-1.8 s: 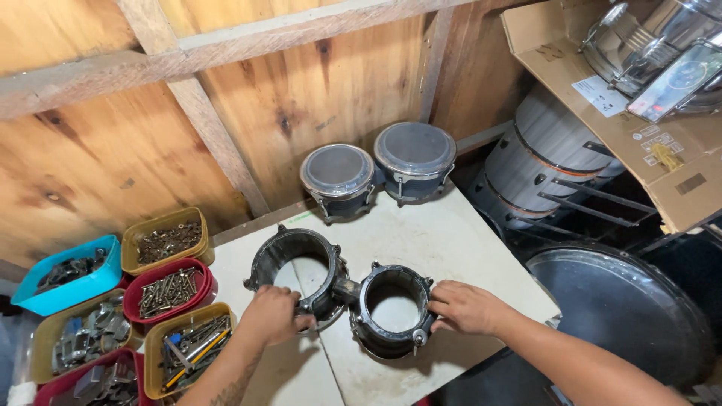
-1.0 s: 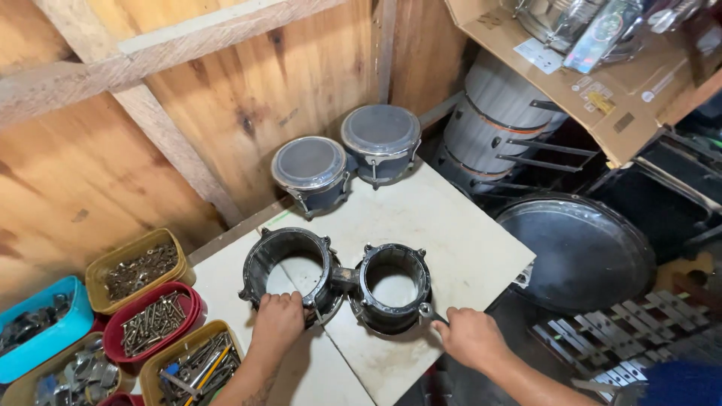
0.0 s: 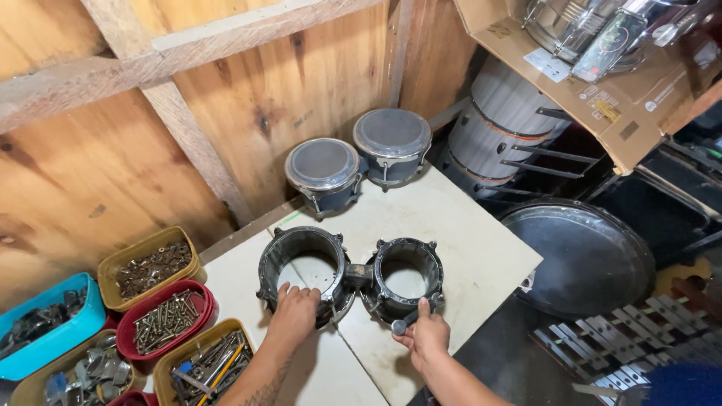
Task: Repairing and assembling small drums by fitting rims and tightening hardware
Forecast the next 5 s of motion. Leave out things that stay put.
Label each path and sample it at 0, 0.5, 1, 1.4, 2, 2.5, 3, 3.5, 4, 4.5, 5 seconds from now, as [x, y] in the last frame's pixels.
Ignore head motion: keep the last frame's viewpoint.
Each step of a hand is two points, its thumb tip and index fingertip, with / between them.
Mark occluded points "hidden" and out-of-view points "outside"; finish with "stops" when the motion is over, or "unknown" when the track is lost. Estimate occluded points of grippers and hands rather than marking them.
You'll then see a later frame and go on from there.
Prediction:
black-handled wrench: [413, 317] [419, 318] [394, 334] [411, 297] [402, 306] [397, 323] [405, 311] [409, 310] [404, 312] [369, 320] [360, 302]
left hand: [301, 306]/[314, 309] [305, 308]/[314, 307] [347, 326]/[340, 313] [390, 350]/[383, 343] [412, 335]/[411, 333] [406, 336]/[406, 340] [422, 315]/[423, 322] [431, 304]/[428, 317] [423, 314]/[422, 318] [366, 347]/[348, 295] [339, 315]/[337, 291]
right hand: [425, 299]/[415, 315] [425, 307]/[425, 314] [391, 322]/[400, 330] [412, 300]/[406, 302] [404, 309]/[401, 309] [395, 317]/[398, 311] [417, 289]/[418, 280] [434, 267]/[452, 240] [427, 283]/[437, 256] stops

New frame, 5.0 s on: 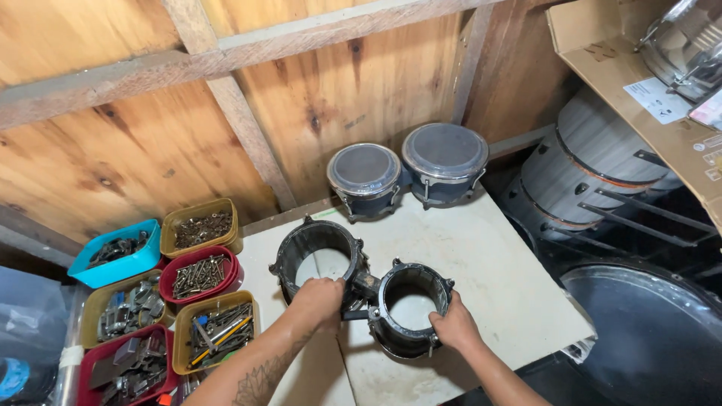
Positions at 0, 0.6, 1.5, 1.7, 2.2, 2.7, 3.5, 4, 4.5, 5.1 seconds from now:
black bongo pair with chrome rims: [365, 289] [366, 290] [367, 291] [367, 291] [364, 291] [364, 291] [364, 291] [367, 295] [362, 299] [372, 319]
black-handled wrench: [353, 315] [364, 303] [378, 304] [379, 304] [376, 307] [376, 306] [305, 289] [311, 332] [316, 369] [309, 382]
left hand: [328, 320]/[335, 297] [328, 301]/[367, 265] [404, 270]/[435, 269] [410, 274]/[440, 275] [383, 283]/[384, 280] [389, 277]/[391, 272] [292, 318]/[299, 314] unknown
right hand: [433, 313]/[453, 290] [433, 315]/[456, 292] [433, 316]/[447, 298] [433, 317]/[448, 295] [433, 317]/[451, 292] [435, 315]/[446, 294] [437, 314]/[446, 297] [413, 351]/[415, 322] [389, 345]/[394, 329] [439, 316]/[436, 329]

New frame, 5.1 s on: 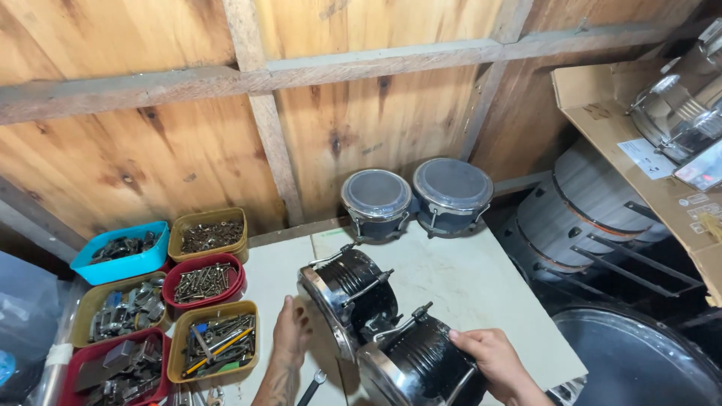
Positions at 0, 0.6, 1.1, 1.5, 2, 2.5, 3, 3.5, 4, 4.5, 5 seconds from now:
black bongo pair with chrome rims: [381, 334] [398, 333] [411, 335] [429, 336] [433, 326] [433, 321] stops
left hand: [287, 298]/[292, 299] [318, 306]/[328, 325] [340, 321]/[350, 323] [360, 328]/[358, 338] [368, 327]/[363, 337] [373, 322]/[320, 323] [384, 307]/[385, 292] [381, 303]/[382, 287] [375, 322]/[363, 296] [340, 338]/[327, 317] [326, 347]/[314, 330]
right hand: [449, 334]/[445, 347] [478, 334]/[472, 350] [498, 324]/[499, 331] [498, 312]/[493, 327] [498, 288]/[489, 310] [516, 293]/[507, 305] [527, 338]/[533, 326] [522, 359]/[536, 337] [475, 352]/[487, 331] stops

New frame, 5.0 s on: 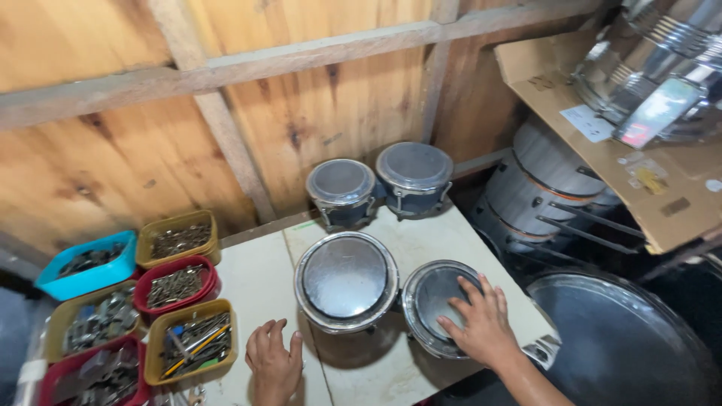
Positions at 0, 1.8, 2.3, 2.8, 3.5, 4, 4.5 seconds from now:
yellow pencil: [196, 351] [196, 351] [177, 347] [165, 305] [441, 227] [468, 275] [449, 316]
left hand: [297, 336]/[284, 321] [210, 353]/[208, 345] [206, 342]/[209, 346] [186, 309]/[181, 304] [404, 290]/[427, 271] [454, 336]/[453, 320] [458, 371]/[451, 364]
right hand: [439, 319]/[449, 303] [458, 314]/[470, 297] unknown

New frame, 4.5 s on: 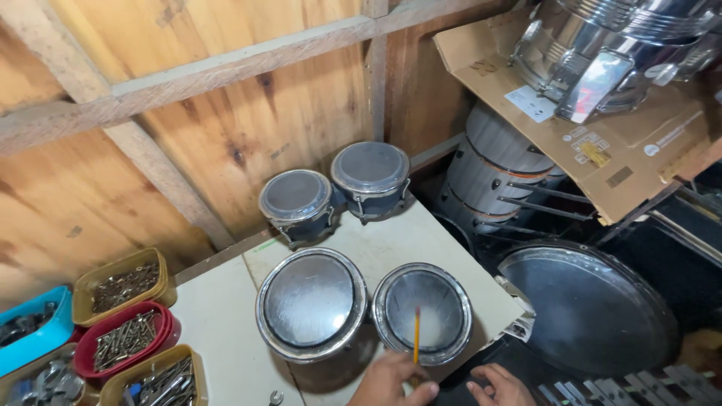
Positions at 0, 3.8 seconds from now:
black bongo pair with chrome rims: [370, 310] [281, 319]
black-handled wrench: [275, 400] [245, 393]
yellow pencil: [416, 336] [170, 372]
left hand: [435, 389]/[428, 380] [249, 388]/[249, 387]
right hand: [470, 383]/[471, 373] [363, 352]/[373, 360]

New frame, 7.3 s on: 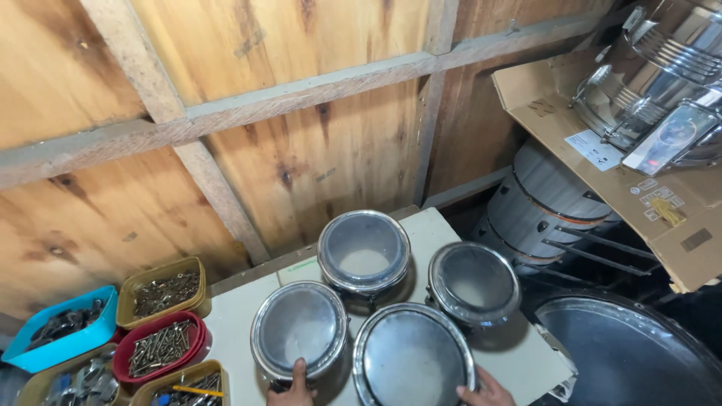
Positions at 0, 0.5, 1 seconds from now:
black bongo pair with chrome rims: [446, 318] [446, 271] [444, 259]
blue-gray bongo pair: [333, 293] [328, 324] [324, 355]
right hand: [459, 386]/[472, 367] [486, 298]/[489, 283] [422, 319]/[424, 306]

